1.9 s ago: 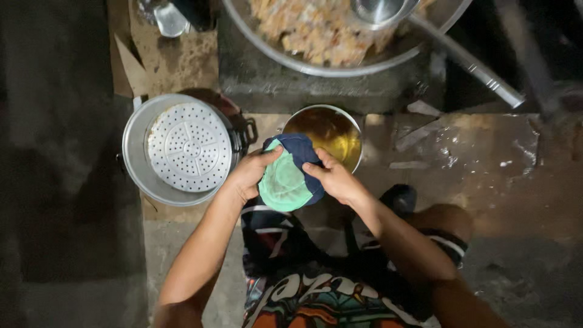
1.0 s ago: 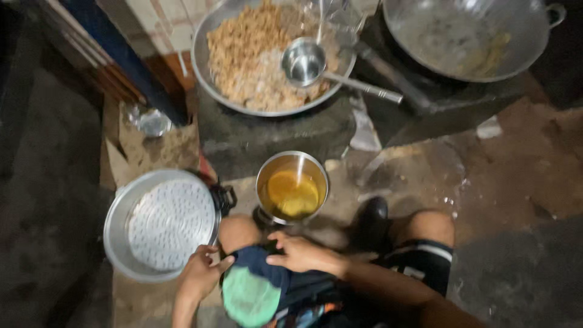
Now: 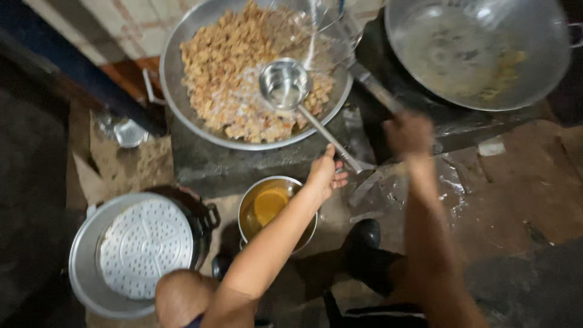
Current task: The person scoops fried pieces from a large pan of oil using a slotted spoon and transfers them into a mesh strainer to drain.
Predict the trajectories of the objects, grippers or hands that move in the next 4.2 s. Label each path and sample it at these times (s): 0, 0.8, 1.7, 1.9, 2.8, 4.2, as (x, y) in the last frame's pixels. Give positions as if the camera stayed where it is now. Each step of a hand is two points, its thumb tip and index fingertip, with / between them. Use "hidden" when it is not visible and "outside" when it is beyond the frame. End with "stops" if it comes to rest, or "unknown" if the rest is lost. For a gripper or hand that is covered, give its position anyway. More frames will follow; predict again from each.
steel ladle: (290, 91) (277, 106) (304, 84) (305, 84) (305, 59) (257, 99)
long-handled wire mesh strainer: (321, 36) (268, 102) (236, 240) (252, 245) (263, 221) (266, 217)
left hand: (331, 144)/(338, 153) (306, 135)/(308, 153) outside outside (168, 296)/(168, 294) (182, 280)/(178, 277)
right hand: (385, 128)/(398, 122) (342, 149)/(354, 144) (338, 143)/(348, 138) (344, 139)/(350, 129) (350, 111)/(359, 90) (302, 130)/(299, 132)

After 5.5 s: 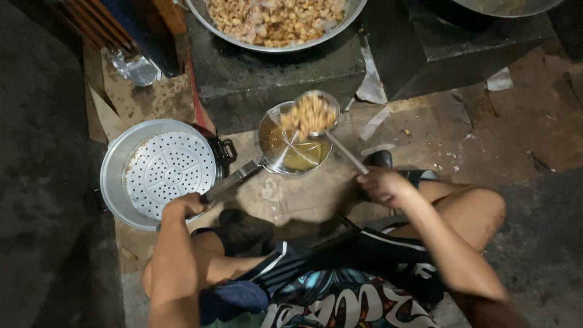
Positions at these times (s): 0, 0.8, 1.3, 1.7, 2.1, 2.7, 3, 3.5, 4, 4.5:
steel ladle: (318, 118) (313, 119) (331, 125) outside (319, 1) (303, 11) (276, 16) (299, 10) (307, 41) (315, 120)
right hand: (365, 174)/(358, 174) (362, 183)/(360, 162) (393, 190)/(378, 193) (402, 66)/(407, 81) (369, 2)/outside (332, 63)/(327, 56) (307, 40)/(311, 40) (335, 50)/(332, 53) (380, 111)/(369, 109) (346, 173)/(347, 170)

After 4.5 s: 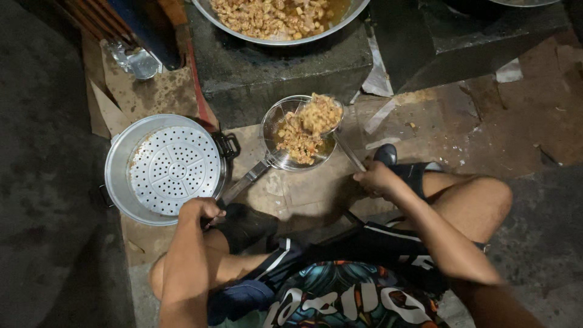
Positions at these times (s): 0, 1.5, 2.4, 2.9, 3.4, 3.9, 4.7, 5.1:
steel ladle: (323, 119) (343, 84) outside (283, 7) (284, 0) (321, 35) (328, 118) (322, 115)
right hand: (355, 176)/(356, 172) (423, 165)/(403, 159) (355, 41)/(358, 37) (308, 43)/(309, 46) (323, 45)/(325, 48) (393, 113)/(380, 106) (366, 175)/(364, 172) (361, 173)/(358, 163)

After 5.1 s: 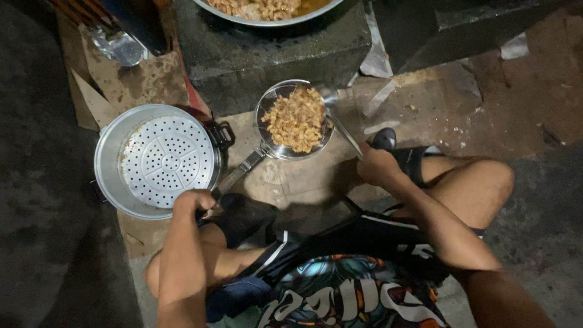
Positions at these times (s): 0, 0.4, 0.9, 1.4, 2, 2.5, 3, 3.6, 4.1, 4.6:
steel ladle: (319, 101) (301, 97) (295, 108) (302, 108) (319, 103) (325, 73) (309, 18) outside outside outside
right hand: (362, 161)/(358, 150) (349, 166)/(347, 142) (359, 182)/(352, 155) (367, 178)/(361, 153) (369, 172)/(369, 148) (399, 151)/(379, 149) outside (318, 23)/(320, 25) (295, 10)/(302, 12) (345, 39)/(339, 42)

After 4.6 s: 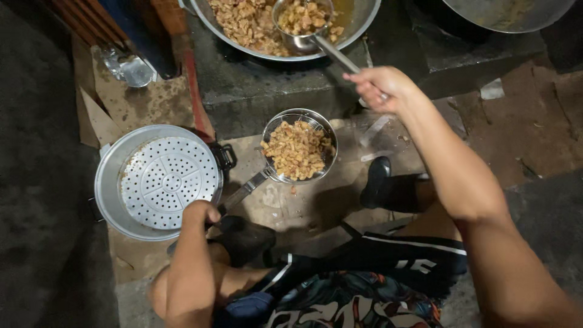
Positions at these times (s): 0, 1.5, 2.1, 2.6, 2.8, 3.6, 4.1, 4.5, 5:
steel ladle: (306, 25) (315, 126) (321, 110) (320, 125) (327, 112) (319, 56) (314, 21) stops
left hand: (216, 219)/(211, 223) (216, 223)/(212, 228) (217, 223)/(212, 226) (223, 220)/(218, 222) (225, 220)/(220, 222) (225, 220)/(221, 216) (228, 213)/(225, 208) (238, 212)/(227, 207) (239, 207)/(234, 204)
right hand: (356, 77)/(349, 80) (357, 185)/(356, 165) (364, 189)/(364, 168) (366, 196)/(359, 181) (391, 183)/(383, 178) (353, 65)/(356, 58) (301, 191)/(299, 180) (255, 187)/(249, 204) (252, 184)/(251, 189)

